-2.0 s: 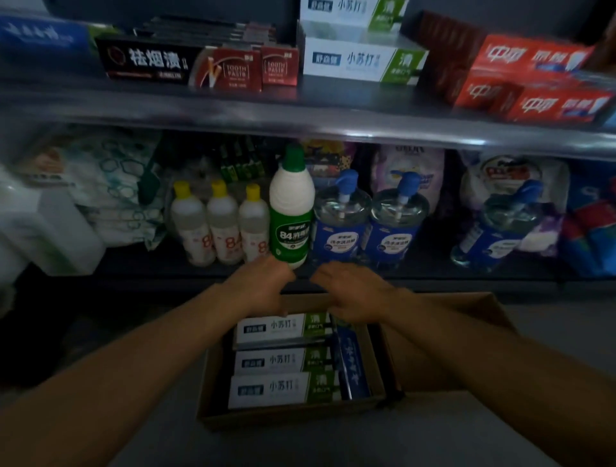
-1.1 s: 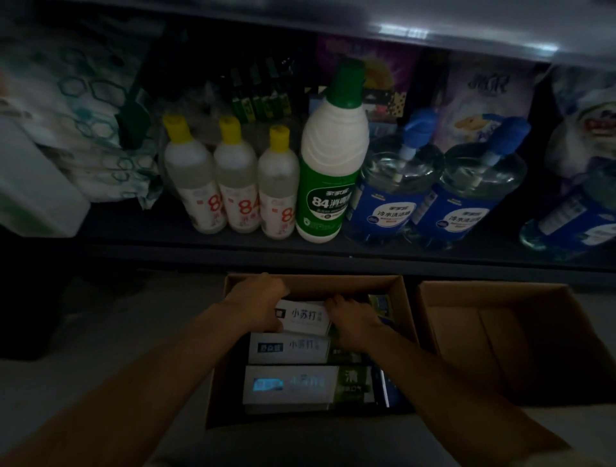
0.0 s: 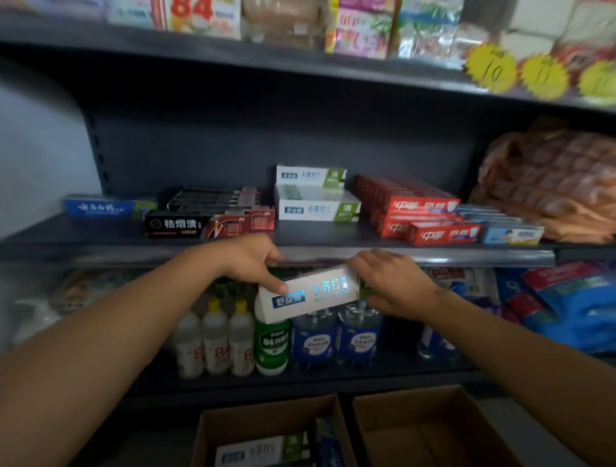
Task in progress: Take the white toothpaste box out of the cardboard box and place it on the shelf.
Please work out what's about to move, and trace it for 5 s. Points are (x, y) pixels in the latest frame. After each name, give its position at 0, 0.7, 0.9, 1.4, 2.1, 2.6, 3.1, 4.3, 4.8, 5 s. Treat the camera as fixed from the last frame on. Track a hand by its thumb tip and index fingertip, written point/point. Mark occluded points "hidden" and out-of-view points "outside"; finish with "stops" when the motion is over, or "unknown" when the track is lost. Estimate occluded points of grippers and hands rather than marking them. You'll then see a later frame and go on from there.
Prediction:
white and green toothpaste box: (313, 292) (331, 211) (329, 207) (326, 219) (322, 214) (320, 213) (323, 208) stops
left hand: (287, 291)/(282, 258) (300, 210)/(297, 193) (303, 206)/(301, 189) (303, 216)/(301, 203) (293, 212)/(291, 202) (291, 209)/(290, 200) (302, 210)/(295, 198) (251, 459)/(246, 450) outside/(255, 451) outside/(250, 450)
right hand: (384, 309)/(366, 276) (370, 225)/(360, 185) (365, 218)/(357, 184) (358, 228)/(349, 202) (354, 215)/(340, 199) (353, 214)/(340, 199) (348, 212)/(337, 192) outside/(278, 446) outside outside

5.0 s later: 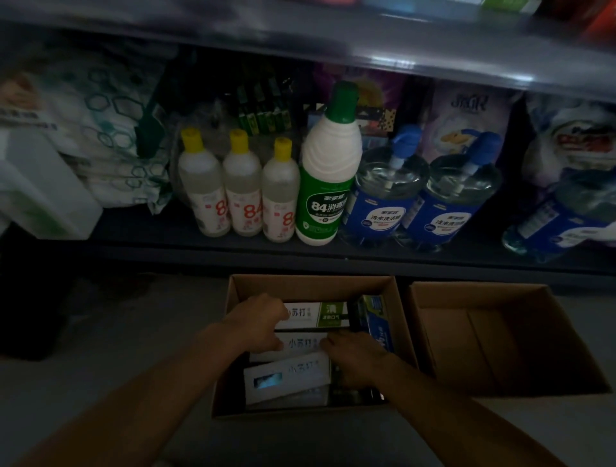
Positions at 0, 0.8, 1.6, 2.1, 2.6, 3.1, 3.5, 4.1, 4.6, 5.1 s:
white and green toothpaste box: (300, 375) (359, 258) outside outside outside outside outside outside stops
left hand: (285, 344)/(289, 325) (307, 256)/(286, 227) outside outside outside outside outside outside (365, 164)/(376, 121) (314, 297)/(318, 280)
right hand: (341, 375)/(323, 339) (424, 266)/(412, 217) outside outside (560, 12)/outside outside outside outside (447, 165)/(430, 113) (362, 291)/(344, 255)

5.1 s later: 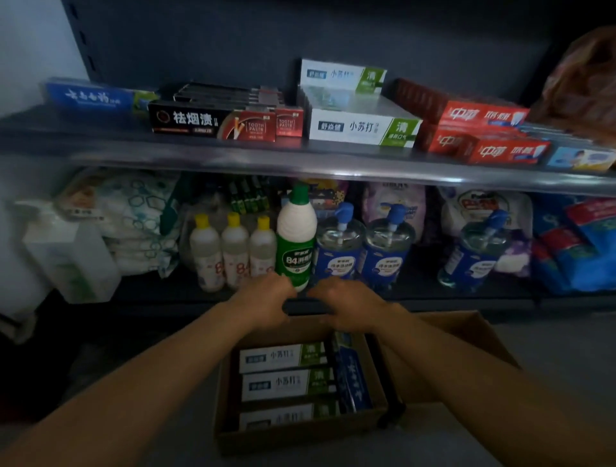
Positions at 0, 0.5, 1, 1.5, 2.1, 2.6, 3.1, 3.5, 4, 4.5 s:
white and green toothpaste box: (288, 383) (288, 383) (281, 387) (291, 320) (334, 204) (350, 146) (376, 86) (359, 88) (347, 82) (343, 82)
left hand: (288, 316)/(290, 307) (274, 359)/(278, 346) (268, 362)/(273, 346) (272, 308)/(267, 299) (295, 207)/(291, 198) (307, 137)/(306, 125) (337, 82)/(339, 72) (328, 83)/(330, 70) (316, 75)/(316, 71) (303, 68)/(307, 73)
right hand: (321, 312)/(308, 289) (307, 382)/(301, 364) (309, 387)/(303, 368) (324, 328)/(315, 299) (409, 230)/(392, 190) (413, 157)/(406, 113) (422, 97)/(419, 60) (392, 95)/(388, 72) (380, 86)/(371, 68) (375, 82)/(365, 73)

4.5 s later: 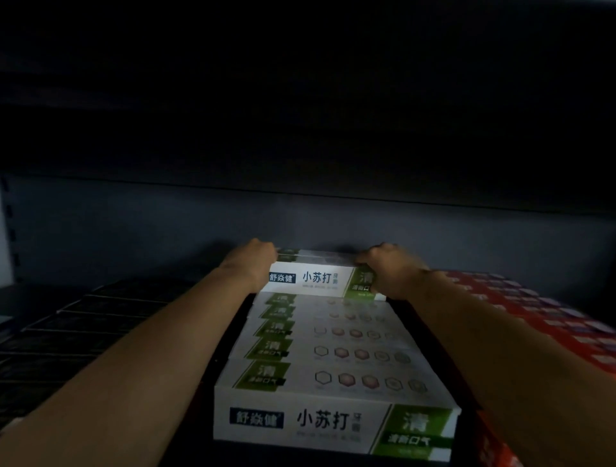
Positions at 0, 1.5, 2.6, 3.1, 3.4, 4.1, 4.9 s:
left hand: (259, 266)/(268, 270) outside outside outside outside outside outside/(264, 404)
right hand: (370, 279)/(354, 265) outside outside outside outside outside outside/(438, 431)

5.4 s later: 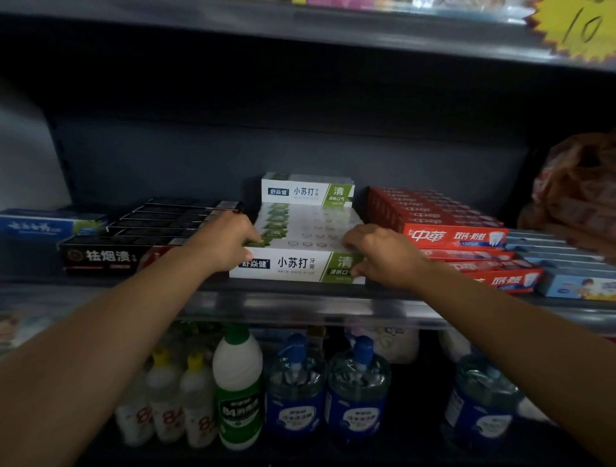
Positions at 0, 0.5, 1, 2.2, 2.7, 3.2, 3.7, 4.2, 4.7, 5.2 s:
white and green toothpaste box: outside outside outside outside outside outside (280, 353) (321, 258) (319, 268) (320, 269)
left hand: (250, 257)/(262, 237) (256, 258)/(263, 240) (248, 422)/(254, 400) outside outside outside (215, 362)/(232, 324) (267, 264)/(276, 226) (275, 269)/(282, 243) (274, 276)/(281, 241)
right hand: (350, 271)/(344, 243) (342, 262)/(333, 230) (286, 434)/(275, 402) outside outside outside/(270, 466) (358, 385)/(344, 321) (387, 287)/(376, 228) (375, 286)/(364, 242) (377, 288)/(366, 250)

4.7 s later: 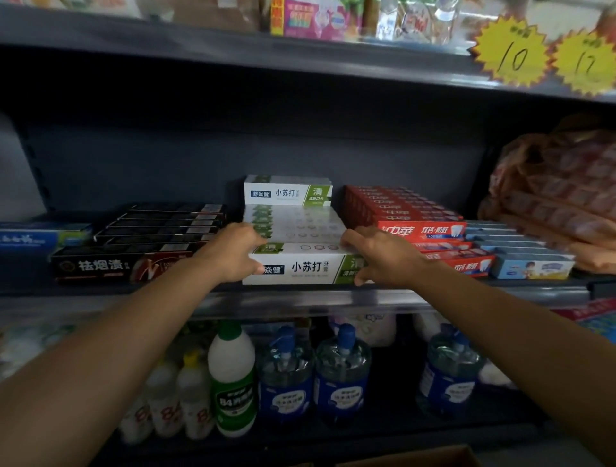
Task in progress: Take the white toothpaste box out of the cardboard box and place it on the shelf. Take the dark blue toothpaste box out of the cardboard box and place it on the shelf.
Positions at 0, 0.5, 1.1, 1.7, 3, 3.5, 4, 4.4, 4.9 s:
white and green toothpaste box: (304, 266) (305, 267) (310, 272) stops
left hand: (264, 269)/(269, 245) (263, 276)/(268, 242) (266, 276)/(271, 254) (266, 274)/(270, 247) outside outside outside outside outside/(85, 415)
right hand: (354, 279)/(343, 241) (356, 281)/(345, 247) (363, 274)/(343, 245) (361, 268)/(345, 235) outside outside outside outside outside/(234, 458)

